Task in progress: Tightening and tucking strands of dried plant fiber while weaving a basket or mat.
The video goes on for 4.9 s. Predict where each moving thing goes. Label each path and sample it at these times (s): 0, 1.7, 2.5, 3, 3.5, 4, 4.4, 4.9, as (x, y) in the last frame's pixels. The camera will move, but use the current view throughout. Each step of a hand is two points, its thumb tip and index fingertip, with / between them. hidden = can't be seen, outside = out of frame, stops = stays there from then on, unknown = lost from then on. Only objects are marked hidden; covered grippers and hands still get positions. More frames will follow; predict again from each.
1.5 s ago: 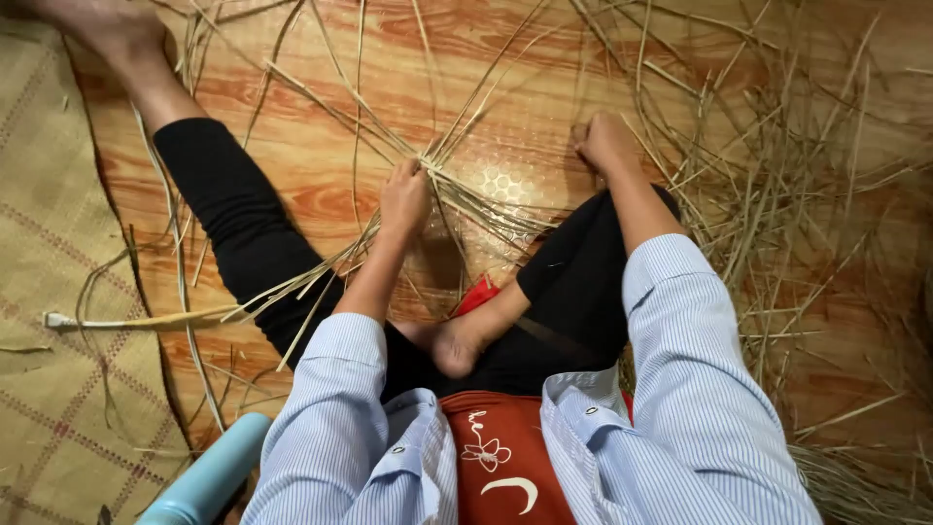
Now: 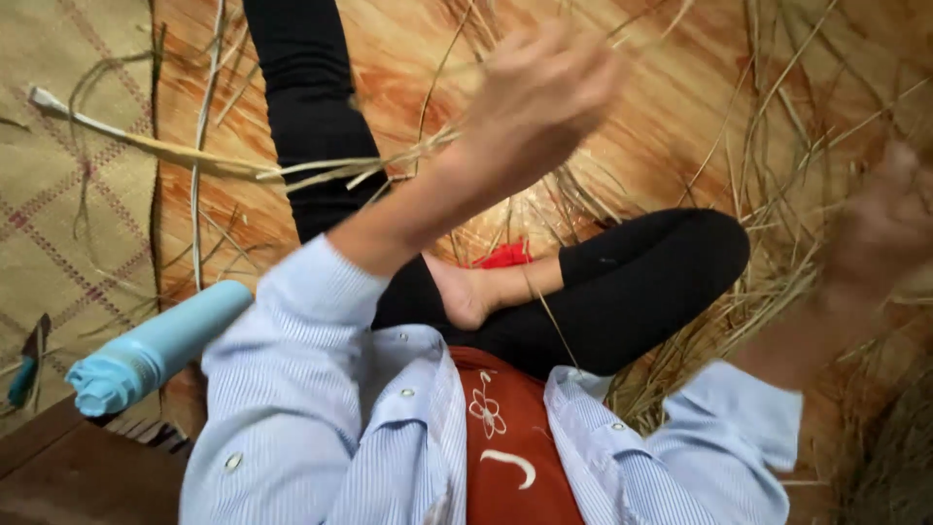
woven bunch of dried fiber strands: (561, 95) (521, 83) (532, 79) (531, 80) (533, 80) (535, 78) (549, 72) (531, 81)
left hand: (609, 60)/(611, 49) (592, 27)/outside (516, 38)/(510, 46) (519, 46)/(514, 49) unknown
right hand: (903, 157)/(870, 185) (706, 63)/(689, 56) (546, 107)/(547, 68) (538, 99)/(545, 73) (533, 99)/(548, 70) (533, 97)/(546, 58) (521, 101)/(542, 76) (522, 102)/(541, 51)

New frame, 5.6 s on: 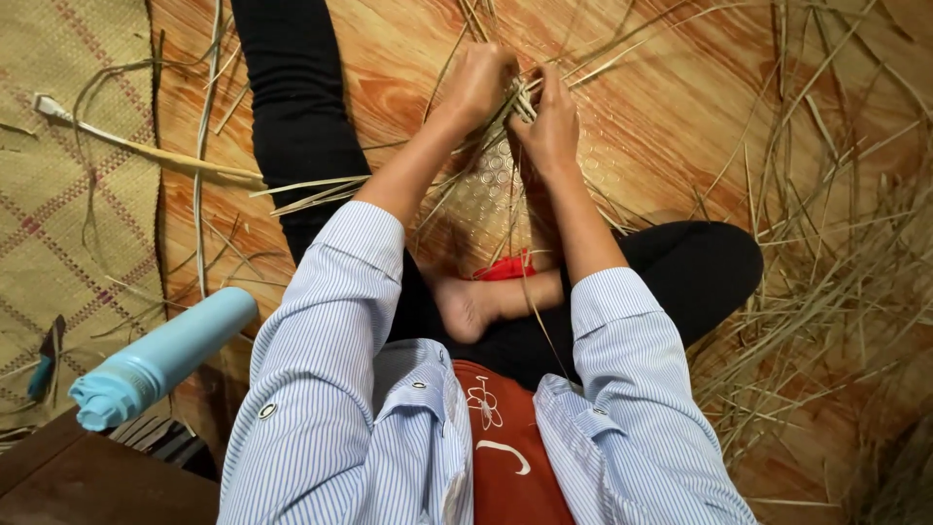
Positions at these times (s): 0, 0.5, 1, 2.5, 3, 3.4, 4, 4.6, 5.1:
woven bunch of dried fiber strands: (522, 96) (517, 93) (513, 99) (498, 107) (513, 104) (516, 101) (520, 105) (522, 108) (531, 103)
left hand: (505, 66)/(512, 86) (509, 63)/(510, 90) (492, 90)/(493, 95) (481, 143)/(470, 100) (508, 127)/(504, 85) (498, 117)/(502, 82) (511, 116)/(505, 82) (489, 101)/(498, 101) (518, 94)/(517, 95)
right hand: (516, 116)/(535, 63) (517, 114)/(520, 68) (516, 115)/(518, 76) (503, 112)/(506, 82) (506, 111)/(508, 79) (509, 113)/(515, 78) (512, 118)/(518, 79) (521, 94)/(526, 89) (539, 80)/(535, 81)

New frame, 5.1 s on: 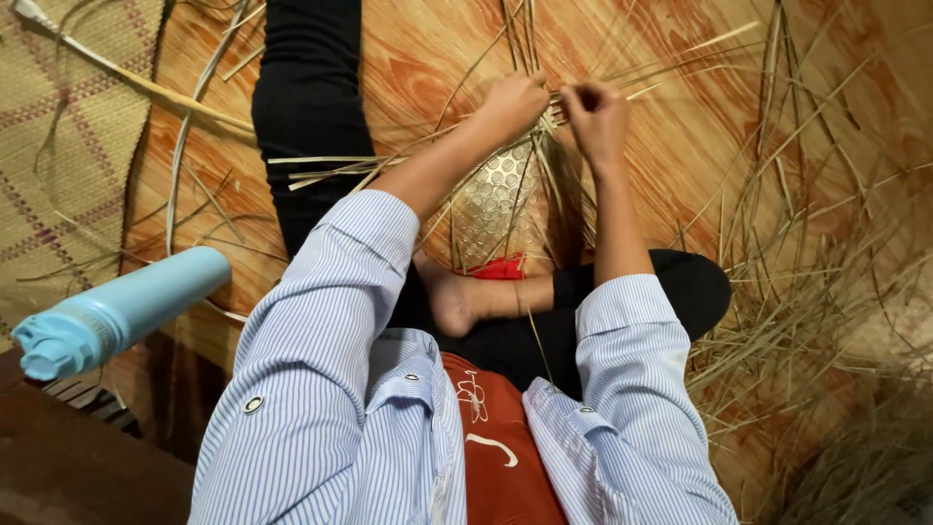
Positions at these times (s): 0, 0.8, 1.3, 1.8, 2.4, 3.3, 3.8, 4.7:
left hand: (537, 103)/(535, 104) (520, 100)/(525, 102) (524, 99)/(530, 96) (522, 96)/(535, 90) (518, 104)/(529, 97) (531, 107)/(526, 109) (526, 110)/(530, 107) (523, 117)/(531, 103)
right hand: (565, 92)/(561, 93) (553, 98)/(543, 91) (546, 99)/(536, 92) (550, 83)/(549, 78) (521, 40)/(522, 40) (559, 116)/(556, 107) (554, 123)/(555, 127) (552, 9)/outside

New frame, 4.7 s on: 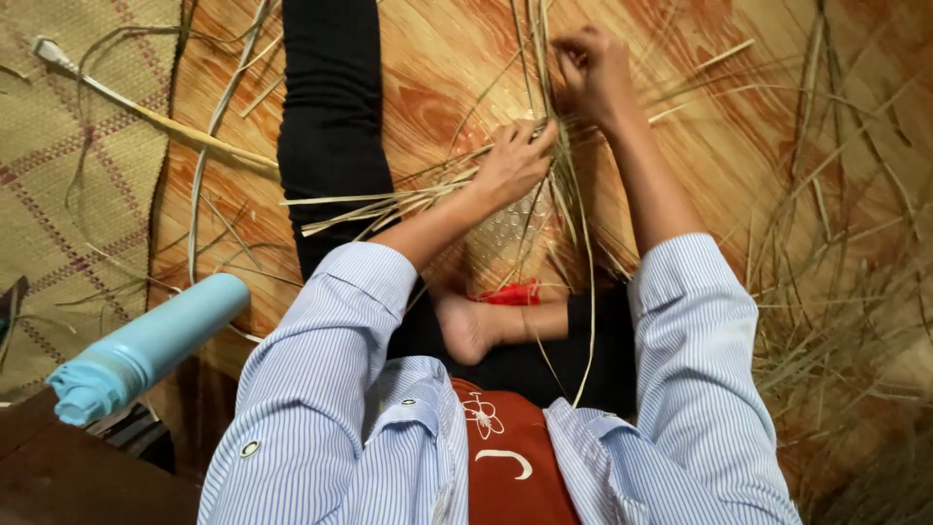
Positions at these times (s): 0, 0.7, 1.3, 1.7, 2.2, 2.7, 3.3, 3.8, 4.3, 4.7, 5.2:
left hand: (535, 154)/(542, 140) (539, 157)/(545, 139) (545, 154)/(550, 140) (545, 144)/(563, 121) (536, 127)/(556, 108) (545, 125)/(555, 122) (531, 127)/(550, 113) (546, 134)/(558, 113) (547, 128)/(559, 120) stops
right hand: (560, 55)/(554, 42) (621, 77)/(628, 83) (590, 214)/(595, 203) (585, 163)/(577, 153) (576, 158)/(574, 155) (555, 86)/(553, 78) (555, 25)/(559, 26) (550, 35)/(558, 42) (566, 89)/(568, 79) (574, 117)/(564, 110) (566, 131)/(559, 124)

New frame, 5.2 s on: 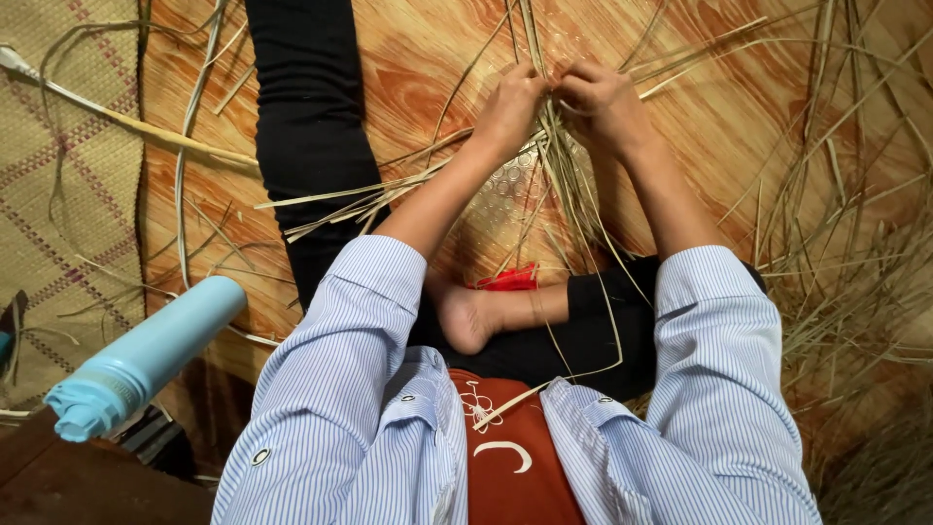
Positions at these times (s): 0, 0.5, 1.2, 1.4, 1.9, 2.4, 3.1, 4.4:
woven bunch of dried fiber strands: (545, 114) (545, 117) (526, 128) stops
left hand: (541, 91)/(550, 87) (541, 96)/(551, 95) (503, 108)/(503, 97) (509, 104)/(509, 89) (502, 108)/(516, 111) (502, 107)/(519, 110) (526, 100)/(520, 115) (510, 98)/(535, 87)
right hand: (557, 96)/(549, 89) (554, 112)/(548, 104) (544, 111)/(537, 106) (540, 120)/(534, 110) (541, 115)/(536, 111) (536, 107)/(529, 112) (536, 101)/(533, 100) (535, 130)/(530, 92)

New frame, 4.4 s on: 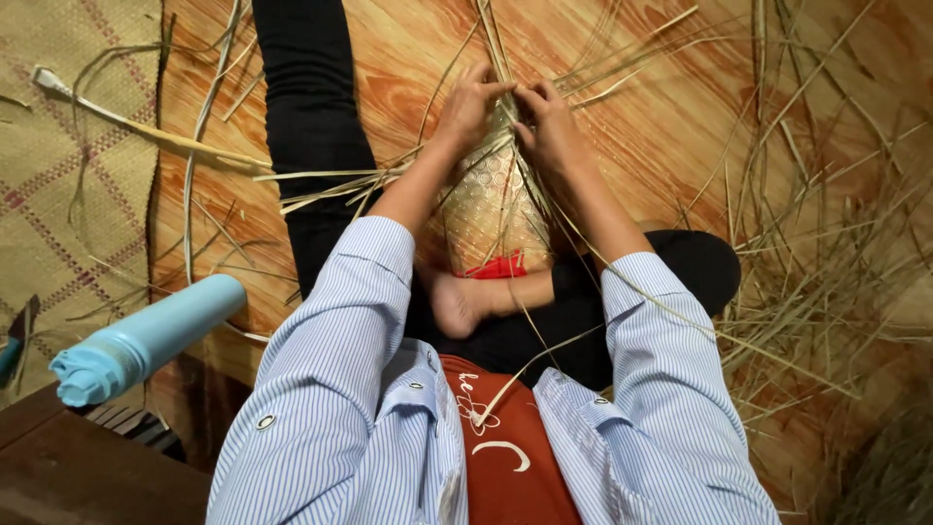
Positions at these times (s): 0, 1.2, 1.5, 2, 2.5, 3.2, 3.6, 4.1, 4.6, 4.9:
left hand: (491, 95)/(514, 83) (499, 132)/(495, 96) (501, 130)/(497, 98) (503, 134)/(499, 98) (505, 134)/(498, 99) (500, 137)/(521, 102) stops
right hand: (516, 123)/(509, 86) (534, 118)/(514, 97) (536, 129)/(520, 87) (539, 118)/(514, 95) (525, 126)/(513, 121) (517, 133)/(519, 129) (544, 104)/(542, 90) (568, 80)/(565, 82) (532, 101)/(528, 85) (530, 110)/(521, 82)

